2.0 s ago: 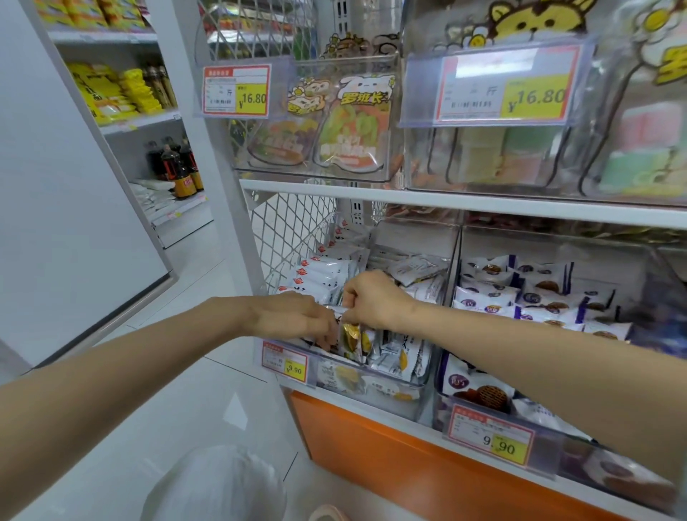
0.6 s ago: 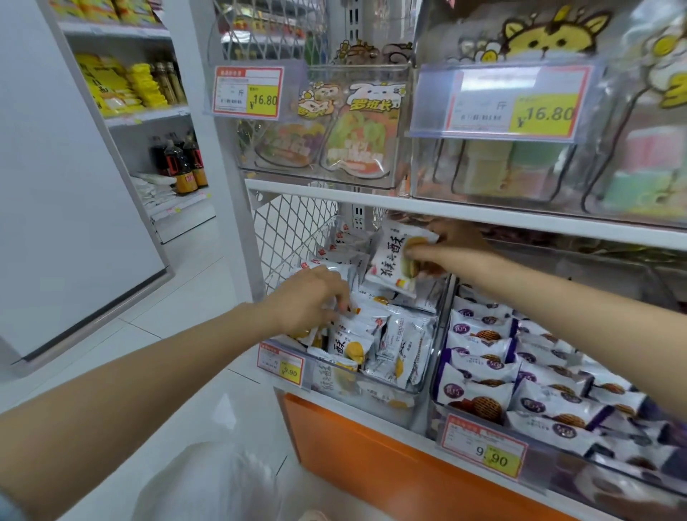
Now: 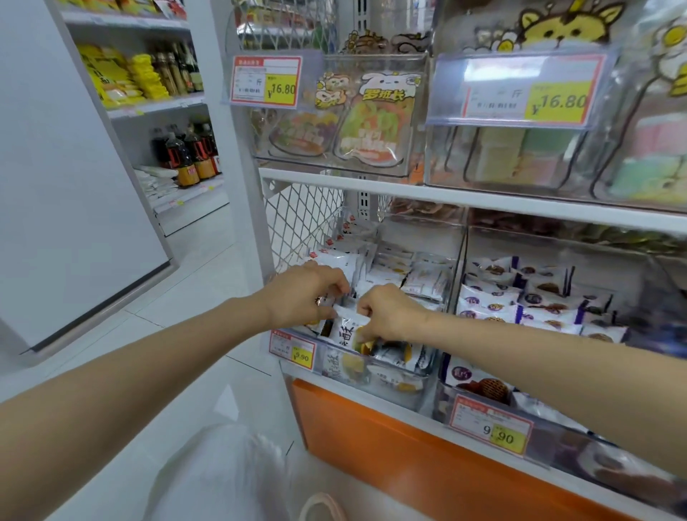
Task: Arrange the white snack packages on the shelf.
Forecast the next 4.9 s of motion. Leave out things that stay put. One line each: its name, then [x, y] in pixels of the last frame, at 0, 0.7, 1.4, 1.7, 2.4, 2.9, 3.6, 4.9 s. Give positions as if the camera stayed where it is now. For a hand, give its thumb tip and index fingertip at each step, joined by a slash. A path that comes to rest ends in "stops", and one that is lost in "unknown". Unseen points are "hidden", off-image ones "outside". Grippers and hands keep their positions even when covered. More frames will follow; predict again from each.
white snack package: hidden hidden [362, 260] [356, 277] [381, 273] [359, 264] [319, 259] [327, 259]
white snack package: hidden [398, 341] [406, 324] [405, 327] [402, 308] [377, 269] [336, 263] [345, 262]
left hand: [338, 309]/[348, 289] [353, 327]/[352, 318] [363, 269]/[355, 255] [358, 278]/[335, 289] [386, 285]/[372, 284] [374, 274]/[353, 257] [331, 266]/[310, 246] [338, 263]/[318, 245]
right hand: [356, 338]/[375, 316] [415, 349]/[400, 333] [412, 305]/[408, 281] [421, 339]/[414, 324] [405, 303]/[403, 288] [404, 255]/[407, 240] [417, 303]/[418, 261] [407, 336]/[405, 292]

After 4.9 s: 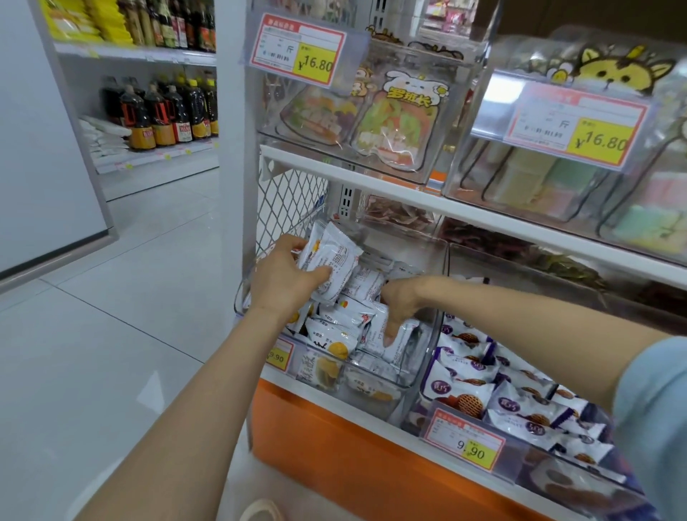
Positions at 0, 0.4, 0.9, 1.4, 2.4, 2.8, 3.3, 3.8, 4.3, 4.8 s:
white snack package: [317, 256] [314, 257] [359, 270] [358, 301] hidden hidden hidden hidden hidden hidden
white snack package: [335, 261] [330, 262] [373, 277] [391, 311] [382, 330] [387, 328] [386, 330] [389, 333] [381, 358] [381, 358]
white snack package: [388, 335] [393, 319] [393, 317] hidden hidden hidden hidden hidden hidden hidden
white snack package: hidden hidden hidden hidden [364, 273] [365, 272] [404, 274] [403, 292] [413, 287] [388, 328]
left hand: [329, 262]/[308, 240] [327, 264]/[307, 242] [369, 281]/[352, 253] [369, 331]/[362, 291] [373, 335]/[389, 321] [383, 345]/[393, 324] [377, 368]/[390, 323] [373, 363]/[368, 358] [386, 325]/[378, 317] [363, 318]/[368, 310]
right hand: [382, 344]/[380, 299] [384, 330]/[393, 295] [395, 305]/[374, 256] [392, 318]/[385, 274] [378, 266]/[385, 249] [359, 283]/[374, 256] [406, 271]/[416, 257] [400, 291]/[415, 274] [415, 283]/[421, 267] [387, 328]/[403, 305]

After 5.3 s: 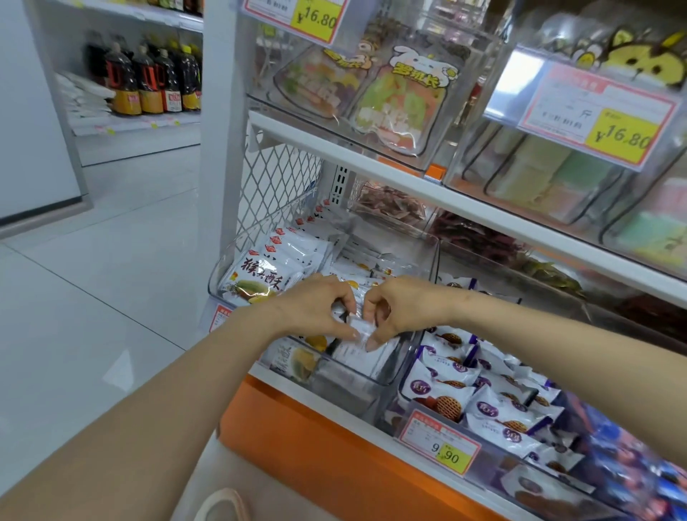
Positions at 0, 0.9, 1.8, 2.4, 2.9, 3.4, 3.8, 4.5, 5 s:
left hand: [361, 333]/[356, 311] [364, 351]/[358, 315] [359, 360]/[371, 296] [353, 365]/[369, 301] [360, 359]/[378, 292] [355, 361]/[374, 286] [355, 361]/[374, 288] [354, 358]/[374, 282] [297, 274]/[304, 258]
right hand: [361, 350]/[369, 327] [388, 297]/[386, 293] [379, 311]/[381, 305] [384, 302]/[383, 301] [383, 289]/[385, 279] [377, 288]/[379, 287] [388, 284]/[389, 281] [369, 280]/[368, 280] [336, 318]/[330, 316]

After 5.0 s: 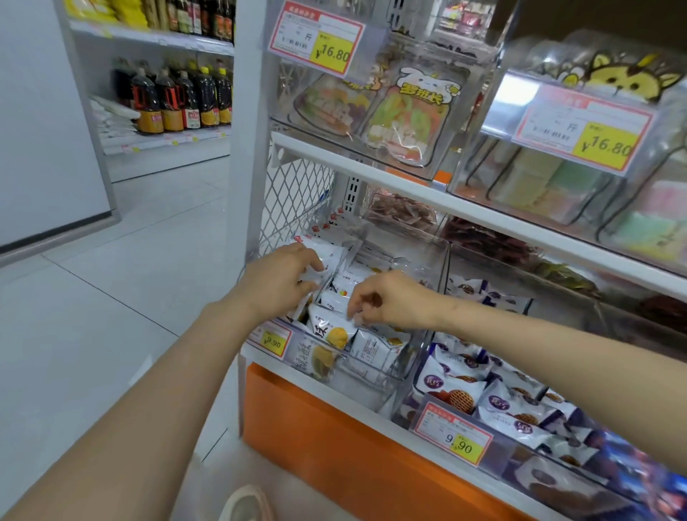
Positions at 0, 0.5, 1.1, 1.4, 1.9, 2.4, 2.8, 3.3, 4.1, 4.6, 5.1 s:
white snack package: [283, 287] [287, 288] [388, 316] [371, 367] [378, 363] [381, 361] [383, 365] [383, 365] [383, 365] hidden hidden
white snack package: hidden hidden hidden [307, 263] [307, 263] [307, 263] [307, 263] [303, 278] [380, 353] [369, 375] [367, 374]
left hand: [316, 277]/[321, 263] [270, 253]/[278, 247] [317, 273]/[322, 267] [334, 317]/[336, 303] [335, 334]/[338, 304] [315, 332]/[322, 327] [322, 303]/[324, 306] [276, 278]/[281, 269] [310, 325]/[310, 320] [320, 327]/[320, 316] [328, 308]/[339, 297]
right hand: [352, 318]/[347, 316] [284, 284]/[301, 267] [375, 285]/[374, 282] [362, 349]/[356, 329] [368, 361]/[395, 331] [363, 362]/[394, 329] [355, 293]/[374, 294] [298, 278]/[312, 262] [369, 353]/[365, 326] [360, 363]/[378, 352] [405, 296]/[391, 299]

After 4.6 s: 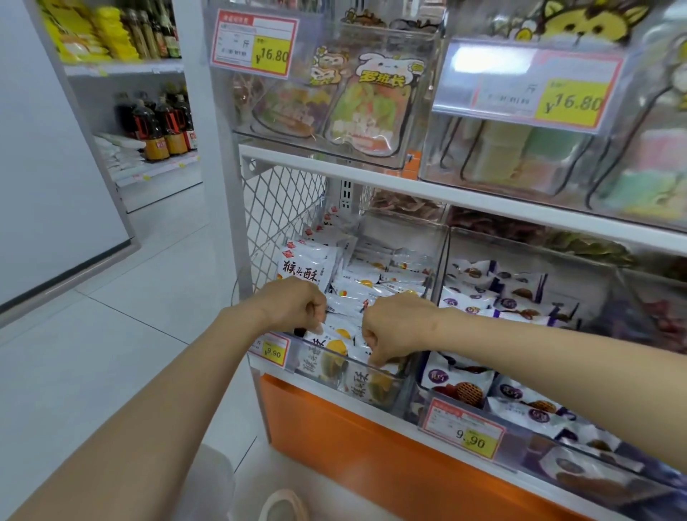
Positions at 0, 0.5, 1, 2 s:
left hand: [323, 330]/[320, 320] [326, 311]/[337, 298] [394, 342]/[391, 293] [431, 341]/[424, 300]
right hand: [365, 363]/[381, 349] [404, 289]/[391, 293] [408, 280]/[397, 288] [571, 465]/[558, 442]

